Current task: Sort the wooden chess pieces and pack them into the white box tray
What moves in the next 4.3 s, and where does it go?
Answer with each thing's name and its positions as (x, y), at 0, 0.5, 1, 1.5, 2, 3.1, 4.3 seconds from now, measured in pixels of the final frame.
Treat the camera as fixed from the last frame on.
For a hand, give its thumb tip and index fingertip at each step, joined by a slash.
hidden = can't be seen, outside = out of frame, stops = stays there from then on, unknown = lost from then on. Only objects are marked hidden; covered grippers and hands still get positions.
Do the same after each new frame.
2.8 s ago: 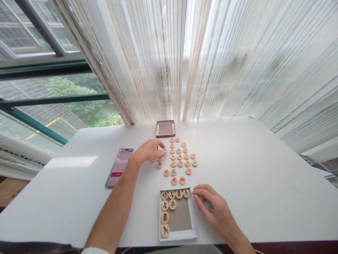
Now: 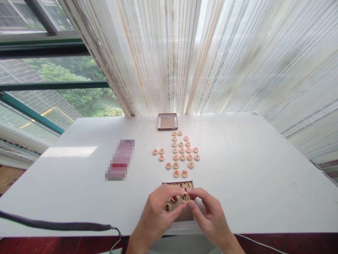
wooden chess piece with black character: (185, 198) (188, 194) (191, 190) (191, 188) (191, 190) (194, 191) (195, 189)
left hand: (183, 203)/(186, 194) (161, 193)/(165, 185) (161, 193)/(166, 186) (169, 197)/(172, 183) (173, 199)/(179, 187) (173, 198)/(178, 188) (161, 191)/(168, 186)
right hand: (191, 202)/(187, 194) (193, 198)/(188, 193) (192, 197)/(189, 185) (193, 195)/(190, 183) (193, 197)/(189, 185) (195, 195)/(191, 187) (195, 194)/(192, 185)

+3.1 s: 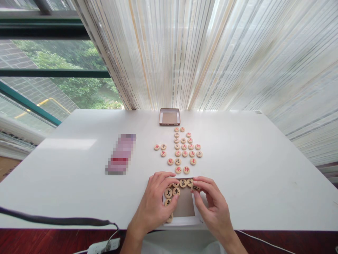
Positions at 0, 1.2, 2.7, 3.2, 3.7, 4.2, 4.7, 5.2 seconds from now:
wooden chess piece with black character: (196, 188) (197, 185) (186, 196) (185, 194) stops
left hand: (174, 194)/(180, 184) (163, 186)/(170, 181) (167, 187)/(172, 183) (167, 187)/(172, 183) (167, 188)/(172, 183) stops
right hand: (197, 192)/(193, 184) (197, 190)/(195, 182) (187, 198)/(185, 200) (188, 198)/(185, 199) (186, 194)/(183, 195) stops

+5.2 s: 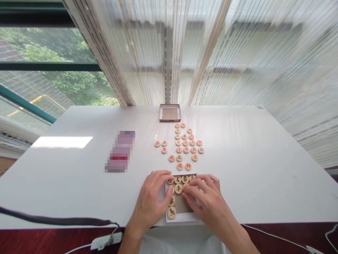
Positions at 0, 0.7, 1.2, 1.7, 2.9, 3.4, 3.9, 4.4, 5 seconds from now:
wooden chess piece with black character: (180, 158) (180, 158) (180, 158) (180, 158) (181, 158) (181, 158) (185, 160) (200, 180) (187, 191)
right hand: (187, 191)/(184, 193) (189, 191)/(187, 193) (189, 191)/(187, 192) (194, 177)/(186, 173) (184, 159)/(185, 165) (183, 158)/(187, 164) (188, 164)/(186, 163) (202, 185)/(197, 178) (192, 197)/(187, 188)

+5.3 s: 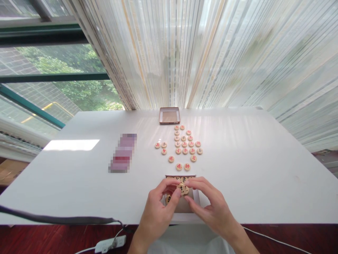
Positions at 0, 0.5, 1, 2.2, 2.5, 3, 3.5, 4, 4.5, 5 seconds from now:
wooden chess piece with black character: (182, 188) (182, 189) (174, 185) (167, 180) (167, 179) (168, 178) (176, 183) (192, 183) (202, 177) (200, 175)
left hand: (180, 189)/(181, 183) (182, 195)/(182, 183) (174, 190)/(172, 179) (169, 183)/(165, 177) (169, 182)/(165, 176) (168, 182)/(166, 172) (174, 188)/(174, 178) (176, 189)/(178, 178) (169, 188)/(174, 177) (169, 193)/(176, 178)
right hand: (189, 195)/(184, 185) (190, 195)/(185, 186) (196, 189)/(191, 183) (199, 184)/(195, 180) (200, 184)/(195, 181) (200, 183)/(195, 180) (203, 184)/(198, 179) (195, 184)/(190, 180) (201, 182)/(200, 173) (200, 181)/(197, 171)

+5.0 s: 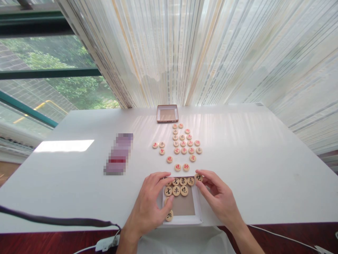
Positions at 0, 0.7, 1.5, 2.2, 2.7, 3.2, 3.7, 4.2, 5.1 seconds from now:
wooden chess piece with black character: (199, 177) (199, 177) (186, 191) (183, 190) (183, 189) (194, 186) (181, 200) (177, 203) (178, 202)
left hand: (168, 195)/(174, 180) (166, 201)/(174, 179) (182, 194)/(184, 184) (182, 195)/(184, 184) (181, 195)/(183, 182) (165, 188)/(171, 178) (166, 192)/(172, 180) (166, 194)/(172, 181) unknown
right hand: (199, 182)/(197, 172) (200, 182)/(197, 171) (191, 197)/(189, 189) (189, 196)/(185, 187) (188, 195)/(184, 183) (197, 187)/(193, 182) (185, 201)/(178, 203) (181, 202)/(176, 207) (184, 205)/(180, 209)

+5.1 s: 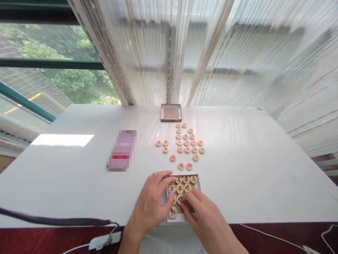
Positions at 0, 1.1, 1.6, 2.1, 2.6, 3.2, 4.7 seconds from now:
right hand: (187, 203)/(183, 207) (189, 202)/(182, 193) (187, 203)/(181, 192) (188, 200)/(179, 191) (199, 193)/(193, 183) (205, 183)/(201, 178) (206, 183)/(202, 181)

